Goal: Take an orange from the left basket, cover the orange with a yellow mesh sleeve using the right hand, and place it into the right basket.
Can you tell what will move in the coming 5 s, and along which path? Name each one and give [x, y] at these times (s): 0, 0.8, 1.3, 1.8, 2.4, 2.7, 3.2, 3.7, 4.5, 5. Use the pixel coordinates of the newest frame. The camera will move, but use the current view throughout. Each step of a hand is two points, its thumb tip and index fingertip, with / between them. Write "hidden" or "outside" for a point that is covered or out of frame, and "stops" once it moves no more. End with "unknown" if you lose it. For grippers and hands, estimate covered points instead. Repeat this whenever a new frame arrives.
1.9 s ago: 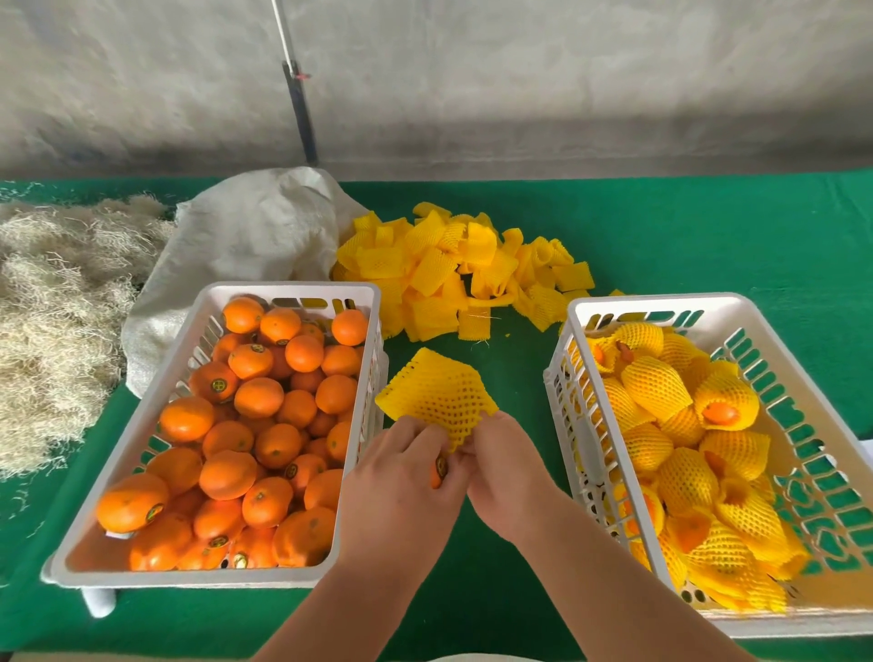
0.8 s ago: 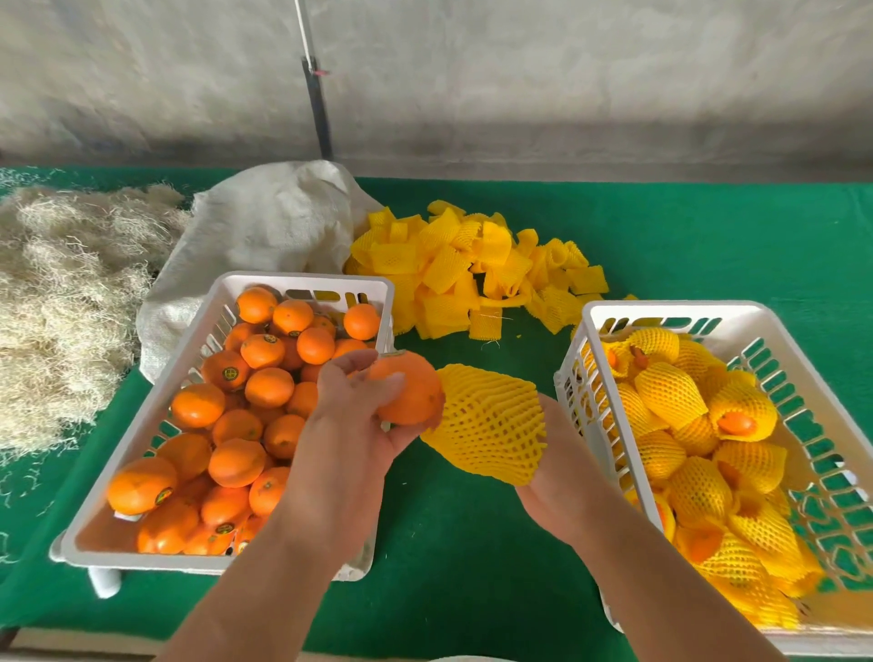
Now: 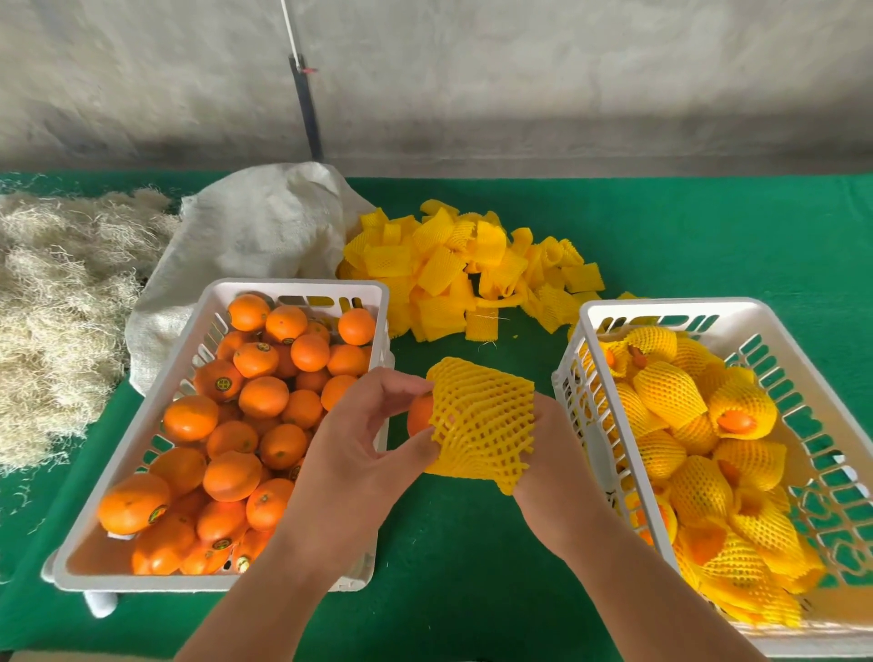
orange: [436, 415] [445, 450] [458, 437] [459, 429] [431, 425] [505, 441] [695, 412] [711, 358] hidden hidden
yellow mesh sleeve: [480, 422] [451, 450] [463, 431] [468, 425] [447, 416] [500, 435] [681, 411] [699, 357] [712, 362] [712, 362]
left hand: [438, 436]/[436, 396] [404, 404]/[406, 435] [400, 403]/[403, 427] [487, 501]/[478, 386] [460, 462]/[435, 383] [513, 479]/[519, 385] [488, 442]/[456, 371] [359, 508]/[361, 492] [410, 461]/[378, 404] [326, 470]/[315, 462]
right hand: [458, 420]/[455, 435] [453, 462]/[438, 452] [478, 455]/[443, 411] [471, 441]/[448, 410] [506, 408]/[520, 356] [495, 463]/[499, 391] [707, 397]/[709, 396] [711, 334]/[737, 357] [573, 367]/[580, 340] [419, 438]/[421, 413]

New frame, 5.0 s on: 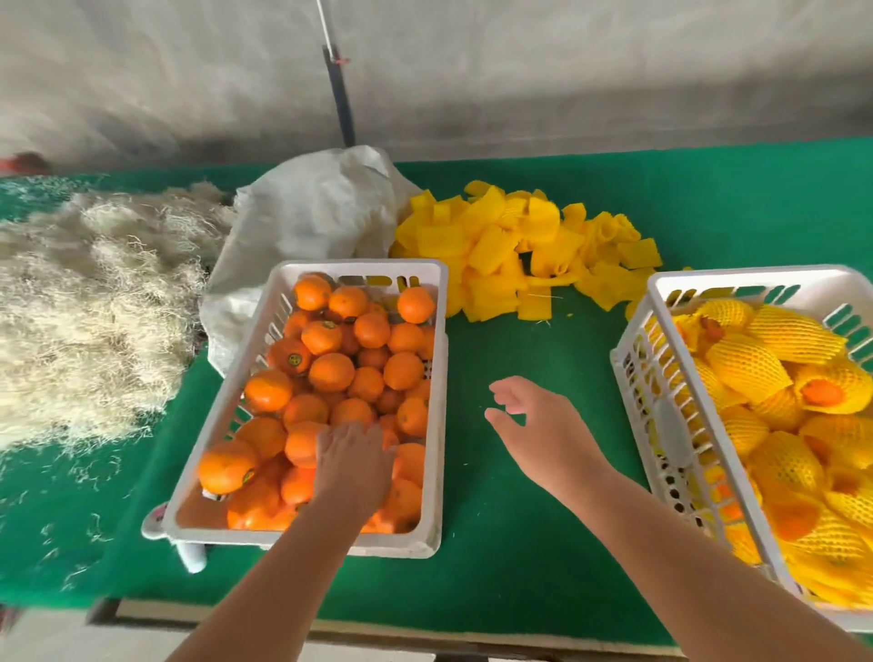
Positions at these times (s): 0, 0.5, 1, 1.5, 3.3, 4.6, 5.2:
orange: [310, 442] [296, 454] [392, 405] [519, 407] hidden [551, 502] [591, 545]
yellow mesh sleeve: hidden hidden hidden hidden hidden [618, 470] [632, 482]
left hand: [395, 441]/[382, 434] [343, 448]/[333, 423] [388, 390]/[375, 370] [534, 443]/[525, 374] unknown
right hand: [493, 406]/[491, 383] [424, 411]/[427, 388] [436, 412]/[437, 391] [522, 378]/[513, 374] unknown

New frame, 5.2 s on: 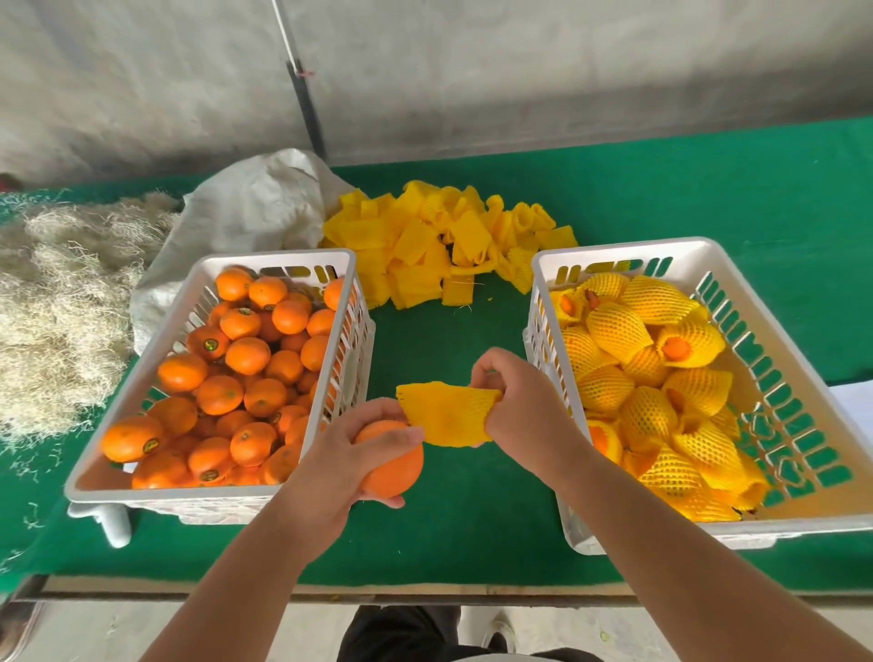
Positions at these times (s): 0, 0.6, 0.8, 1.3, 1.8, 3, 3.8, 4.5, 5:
orange: [387, 459] [382, 456] [390, 462] [404, 486] [389, 487] [388, 488] [388, 506] [355, 425] [380, 386]
yellow mesh sleeve: [447, 414] [441, 400] [449, 406] [447, 408] [441, 412] [458, 412] [476, 425] [473, 431] [471, 435]
left hand: [427, 439]/[421, 412] [417, 436]/[420, 404] [429, 447]/[431, 409] [446, 489]/[450, 429] [424, 482]/[442, 432] [433, 496]/[447, 460] [431, 510]/[444, 490] [363, 400]/[394, 387] [367, 368]/[375, 354]
right hand: [471, 397]/[470, 390] [493, 404]/[518, 404] [497, 402]/[513, 412] [490, 401]/[496, 444] [495, 407]/[465, 405] [482, 414]/[448, 402] [508, 422]/[466, 469] unknown

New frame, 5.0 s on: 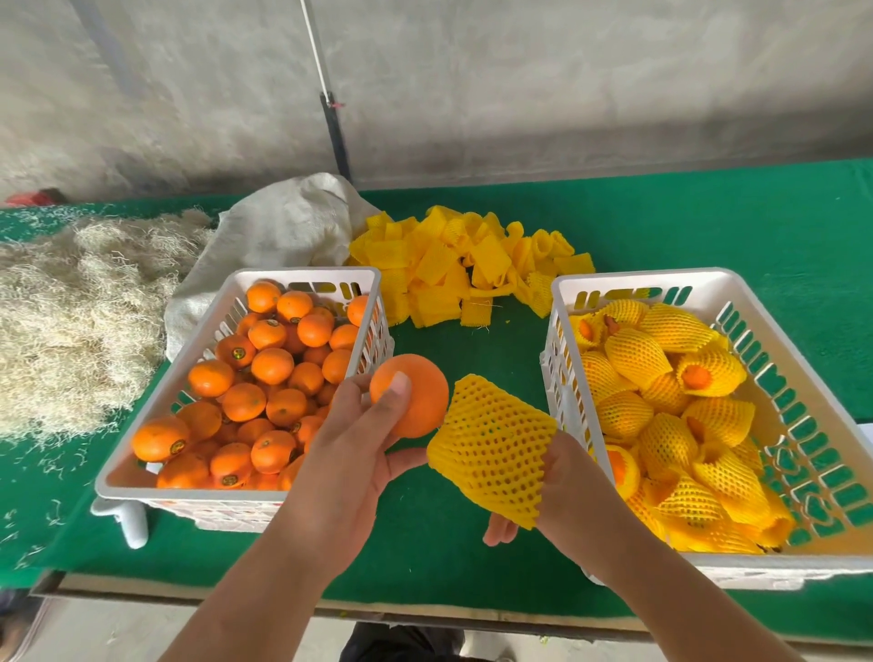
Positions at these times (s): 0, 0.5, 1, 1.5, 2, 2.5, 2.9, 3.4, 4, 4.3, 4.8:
orange: [408, 396] [424, 428] [440, 442] [449, 444] [461, 449] [479, 465] [471, 461] [460, 468] [466, 479] [471, 457] [472, 447]
yellow mesh sleeve: [494, 448] [487, 458] [496, 475] [498, 471] [505, 464] [493, 471] [484, 467] [471, 476] [463, 484] [476, 461] [477, 452]
left hand: [399, 376]/[403, 366] [436, 418]/[422, 407] [457, 457]/[445, 409] [467, 472]/[451, 411] [471, 474]/[452, 426] [463, 477]/[472, 429] [451, 405]/[464, 424] [409, 415]/[433, 430] [408, 420]/[433, 441] [430, 431]/[436, 457] [445, 491]/[432, 467]
right hand: [467, 479]/[482, 499] [471, 533]/[473, 521] [506, 498]/[497, 515] [534, 512]/[538, 530] unknown

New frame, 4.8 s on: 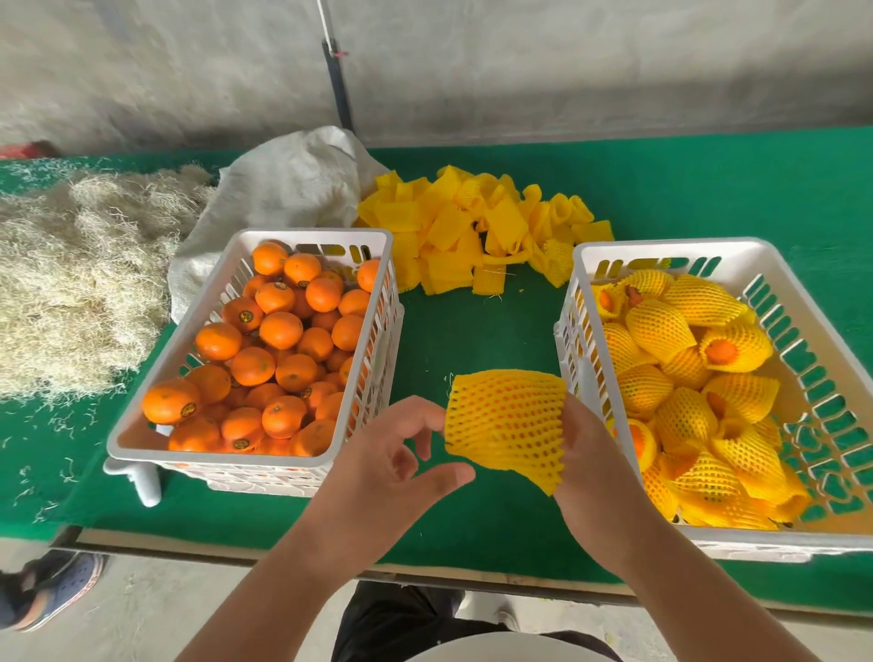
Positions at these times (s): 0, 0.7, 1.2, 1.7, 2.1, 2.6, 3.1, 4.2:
orange: [501, 419] [525, 432] [501, 411] [480, 406] [463, 413] [446, 408] [473, 400] [663, 352]
yellow mesh sleeve: [506, 424] [531, 433] [502, 412] [481, 406] [474, 413] [456, 406] [469, 401] [664, 349]
left hand: [473, 464]/[458, 439] [467, 453]/[471, 450] [447, 431]/[452, 429] [424, 411]/[428, 413] [479, 469]/[481, 357] [461, 457]/[450, 359] [474, 459]/[448, 351] [380, 419]/[346, 351]
right hand: [497, 424]/[492, 400] [533, 438]/[498, 400] [509, 431]/[499, 398] [488, 419]/[474, 397] [474, 421]/[456, 398] [470, 416]/[505, 304] [463, 424]/[462, 361] [670, 334]/[666, 326]

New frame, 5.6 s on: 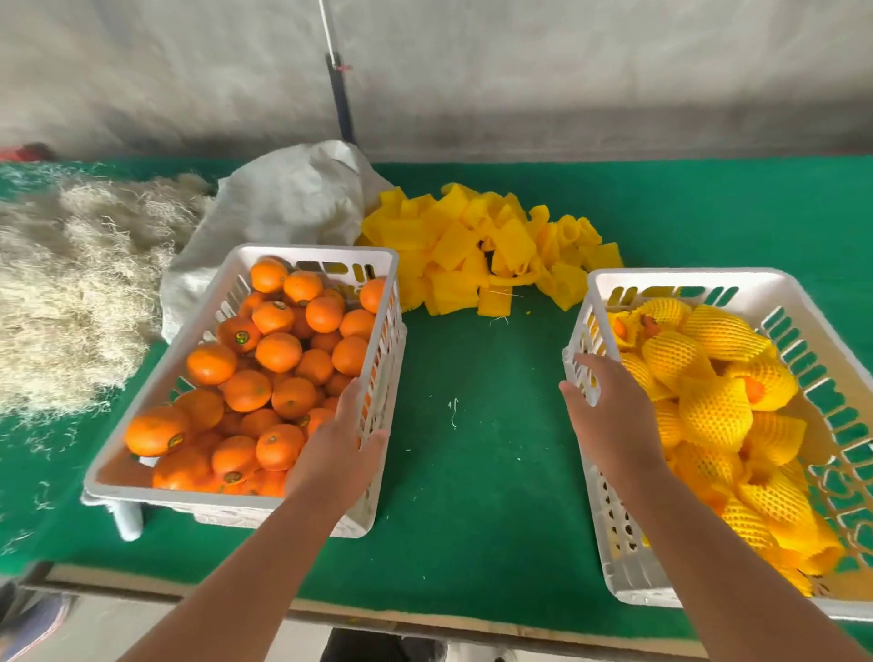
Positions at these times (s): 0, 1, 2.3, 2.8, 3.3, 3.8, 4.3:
orange: [278, 351] [269, 348] [291, 338] [285, 365] [318, 366] [354, 368] [431, 353]
yellow mesh sleeve: [453, 288] [453, 288] [453, 288] [453, 288] [453, 288] [443, 290] [479, 355]
left hand: [383, 428]/[357, 372] [279, 365]/[269, 337] [277, 315]/[311, 327] [318, 379]/[283, 335] unknown
right hand: [563, 380]/[575, 356] [377, 326]/[385, 317] [445, 326]/[451, 325] [441, 333]/[447, 329] [470, 314]/[466, 314] [453, 301]/[460, 297] [486, 346]/[485, 338]

